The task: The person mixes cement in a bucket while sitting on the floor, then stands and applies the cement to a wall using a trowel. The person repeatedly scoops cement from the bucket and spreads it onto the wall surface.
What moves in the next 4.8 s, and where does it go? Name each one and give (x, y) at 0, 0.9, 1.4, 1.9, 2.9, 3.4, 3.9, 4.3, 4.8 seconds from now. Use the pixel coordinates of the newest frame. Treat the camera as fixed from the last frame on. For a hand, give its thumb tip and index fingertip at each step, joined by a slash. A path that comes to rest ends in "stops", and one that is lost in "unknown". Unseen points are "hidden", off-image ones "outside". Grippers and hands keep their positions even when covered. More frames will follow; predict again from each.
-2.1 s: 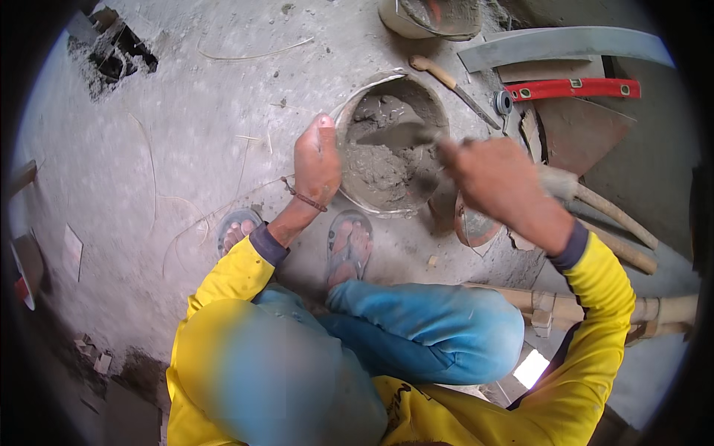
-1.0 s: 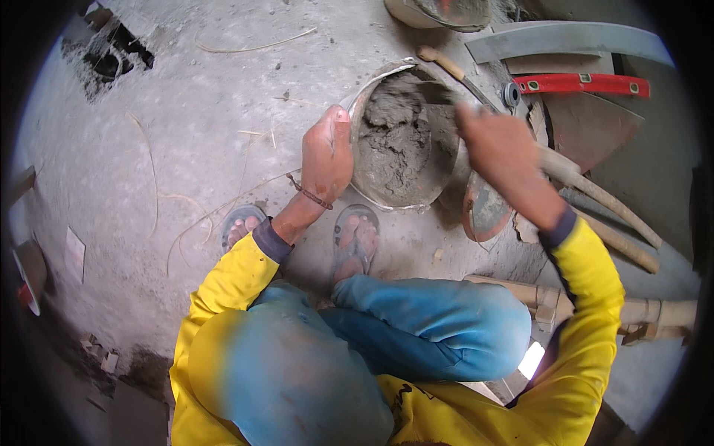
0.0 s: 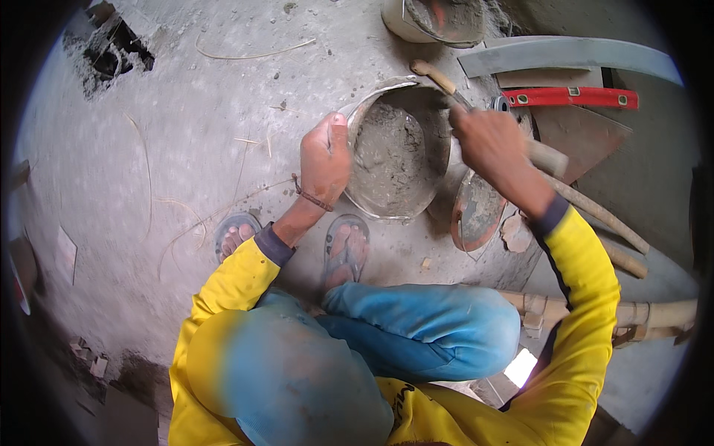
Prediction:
wooden-handled trowel: (460, 111) (456, 152) (468, 124) (441, 133) (417, 157) (420, 140) (428, 141) (409, 198) (418, 151)
left hand: (343, 117)/(344, 139) (326, 121)/(328, 141) (333, 115)/(336, 136) (352, 121)/(348, 139) (358, 117)/(355, 135) (349, 119)/(346, 137) (347, 135)/(341, 151) (349, 142)/(346, 156) (357, 106)/(353, 124)
right hand: (455, 136)/(462, 127) (460, 164)/(464, 152) (472, 153)/(469, 133) (449, 154)/(455, 142) (421, 167)/(422, 157) (417, 158)/(419, 147) (430, 161)/(431, 149) (400, 214)/(408, 214) (420, 165)/(421, 154)

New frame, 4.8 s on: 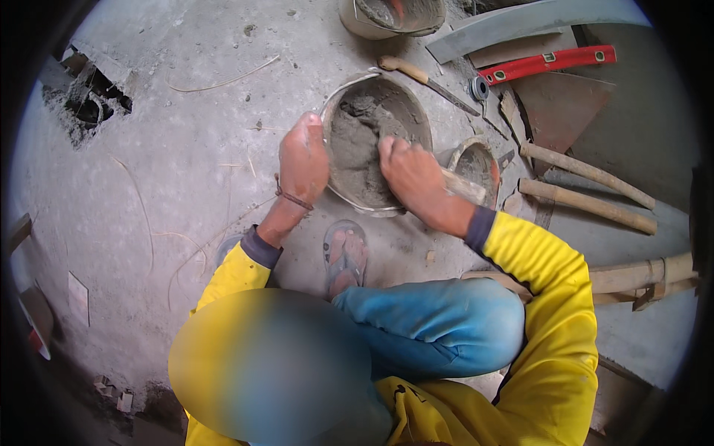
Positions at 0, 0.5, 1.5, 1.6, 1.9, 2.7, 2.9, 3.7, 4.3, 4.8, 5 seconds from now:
grey bucket of wet cement: (375, 143) (370, 146) (362, 150) (364, 150) (360, 143) (366, 144) (362, 157) (352, 143) (357, 143) (372, 148) (368, 142)
wooden-handled trowel: (393, 145) (393, 144) (449, 136) (454, 125) (391, 167) (536, 155) (513, 157) (436, 74) (435, 90) (436, 133) (388, 132)
left hand: (317, 115)/(320, 132) (312, 118)/(314, 134) (306, 125)/(309, 140) (305, 125)/(307, 140) (303, 89)/(295, 109) (451, 148)/(415, 135) (409, 161)/(374, 142) (275, 123)/(294, 126) (288, 111)/(301, 119) (310, 125)/(320, 111) (309, 120)/(312, 113)
right hand: (397, 159)/(396, 147) (404, 160)/(397, 147) (448, 158)/(456, 154) (452, 146)/(456, 141) (407, 168)/(403, 156) (535, 194)/(549, 171) (514, 186)/(524, 160) (433, 101)/(427, 86) (431, 113)/(429, 105) (446, 143)/(444, 137) (390, 144)/(390, 140)

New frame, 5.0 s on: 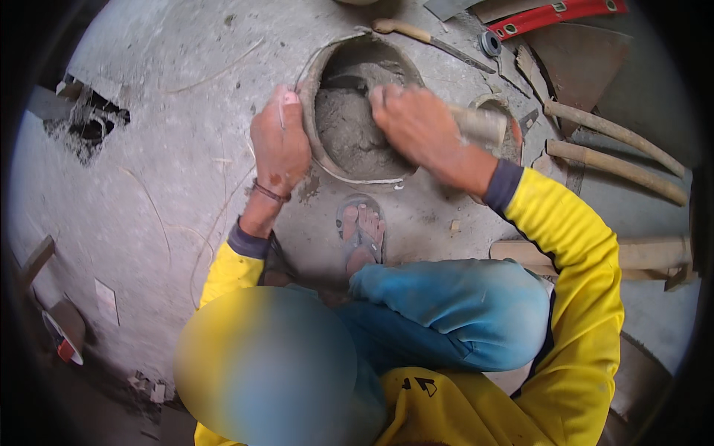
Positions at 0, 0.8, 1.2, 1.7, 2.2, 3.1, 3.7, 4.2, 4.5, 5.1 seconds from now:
grey bucket of wet cement: (361, 109) (344, 122) (355, 123) (371, 105) (361, 105) (349, 122) (376, 114) (392, 123) (363, 117) (356, 123)
wooden-handled trowel: (386, 96) (372, 145) (409, 157) (402, 142) (375, 116) (374, 157) (449, 99) (434, 91) (427, 101) (409, 141)
left hand: (290, 95)/(298, 88) (263, 139)/(284, 123) (275, 135)/(294, 113) (297, 71)/(299, 90) (282, 67)/(288, 86) (270, 120)/(289, 104) (315, 83)/(322, 85) (336, 94)/(344, 78) (292, 106)/(308, 83) (279, 126)/(299, 100)
right hand: (390, 109)/(390, 104) (379, 161)/(389, 152) (414, 163)/(421, 167) (421, 144)/(413, 127) (387, 123)/(382, 111) (376, 173)/(387, 166) (453, 119)/(452, 104) (435, 107)/(427, 97) (437, 120)/(431, 113) (431, 152)/(430, 142)

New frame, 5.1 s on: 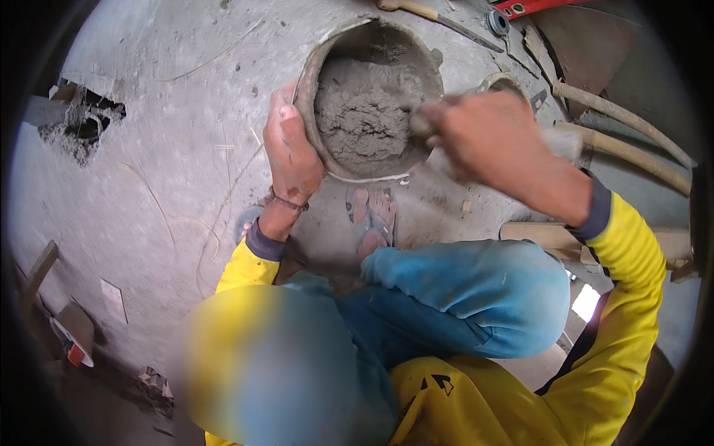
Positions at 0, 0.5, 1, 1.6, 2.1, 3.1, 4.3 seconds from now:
grey bucket of wet cement: (371, 100) (373, 96) (386, 99) (381, 94) (384, 90) (383, 112) (394, 94)
wooden-handled trowel: (426, 120) (424, 94) (450, 88) (476, 69) (428, 108) (393, 155) (426, 103)
left hand: (289, 104)/(309, 77) (293, 84)/(314, 63) (318, 66)/(331, 57) (300, 51)/(309, 66) (306, 43)/(320, 48) (312, 131)/(322, 94) (315, 66)/(325, 71)
right hand: (449, 133)/(448, 122) (444, 97)/(442, 87) (466, 97)/(463, 97) (489, 88)/(476, 71) (450, 114)/(441, 96) (393, 161)/(395, 174) (441, 122)/(436, 110)

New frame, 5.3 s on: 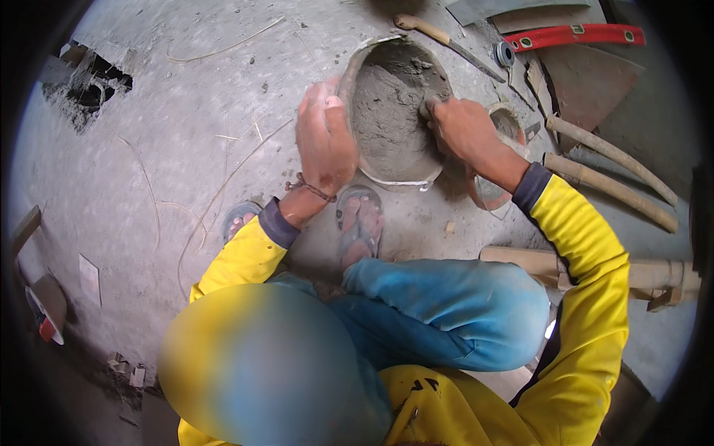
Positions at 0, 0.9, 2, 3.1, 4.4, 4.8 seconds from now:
grey bucket of wet cement: (396, 111) (386, 117) (369, 96) (377, 123) (395, 112) (394, 109)
wooden-handled trowel: (430, 108) (426, 143) (380, 115) (427, 157) (459, 89) (478, 68)
left hand: (334, 103)/(345, 85) (312, 120)/(323, 97) (325, 22)/(319, 32) (332, 55)/(354, 49) (369, 48)/(375, 43) (376, 34)/(380, 33)
right hand: (436, 122)/(433, 111) (437, 158)/(442, 147) (400, 126)/(394, 106) (425, 163)/(439, 154) (460, 98)/(458, 91) (494, 92)/(487, 80)

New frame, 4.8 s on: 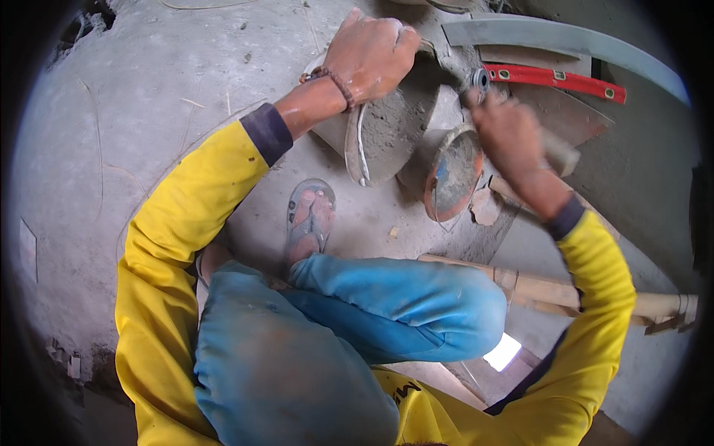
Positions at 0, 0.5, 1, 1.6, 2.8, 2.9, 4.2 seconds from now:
grey bucket of wet cement: (385, 114) (350, 91) (350, 93) (334, 108) (465, 310) (476, 302) (467, 391)
wooden-handled trowel: (473, 98) (373, 162) (396, 161) (427, 323) outside outside (437, 363)
left hand: (396, 38)/(395, 37) (298, 25)/(313, 28) (268, 32)/(254, 60) (320, 41)/(297, 47) (482, 301)/(460, 297) (487, 298)/(466, 295) (467, 393)/(473, 391)
right hand: (481, 123)/(478, 110) (385, 161)/(379, 181) (429, 170)/(418, 192) (425, 354)/(418, 325) outside outside (442, 358)/(442, 354)

